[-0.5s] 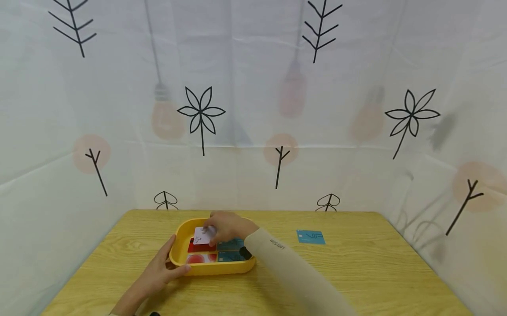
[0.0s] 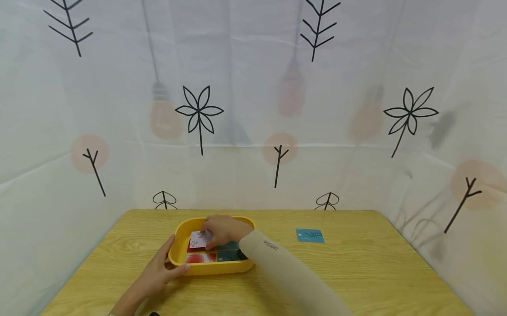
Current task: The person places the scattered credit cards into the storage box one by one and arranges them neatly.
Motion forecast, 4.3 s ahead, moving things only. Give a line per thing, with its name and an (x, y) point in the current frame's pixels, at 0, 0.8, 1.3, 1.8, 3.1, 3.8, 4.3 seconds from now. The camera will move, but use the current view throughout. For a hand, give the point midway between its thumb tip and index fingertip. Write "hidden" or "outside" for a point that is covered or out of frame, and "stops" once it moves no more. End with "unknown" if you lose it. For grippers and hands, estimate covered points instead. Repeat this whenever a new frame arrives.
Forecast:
right hand: (209, 245) (208, 247) (209, 248) (209, 249) (208, 247) (216, 233) (238, 235)

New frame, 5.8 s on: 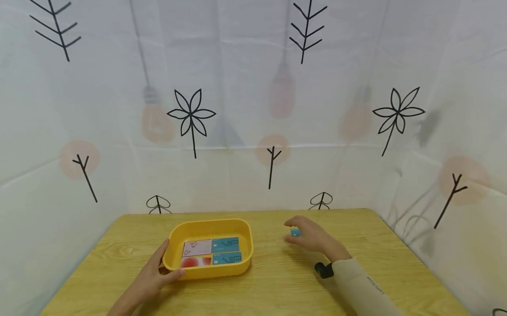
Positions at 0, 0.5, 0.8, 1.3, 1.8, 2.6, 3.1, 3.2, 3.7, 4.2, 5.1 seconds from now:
right hand: (292, 233) (300, 232) (304, 232) (307, 235) (308, 237) (311, 239) (313, 242) (312, 243) (315, 244) (313, 243) (308, 244)

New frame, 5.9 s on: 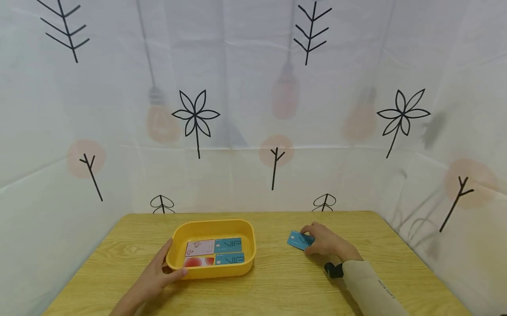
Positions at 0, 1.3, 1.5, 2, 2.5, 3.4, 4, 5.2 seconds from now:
blue VIP card: (301, 241) (297, 236) (295, 232) (283, 223) (267, 222) (243, 228) (233, 235) (227, 242)
right hand: (310, 245) (305, 239) (303, 234) (291, 225) (275, 225) (251, 230) (240, 238) (235, 246)

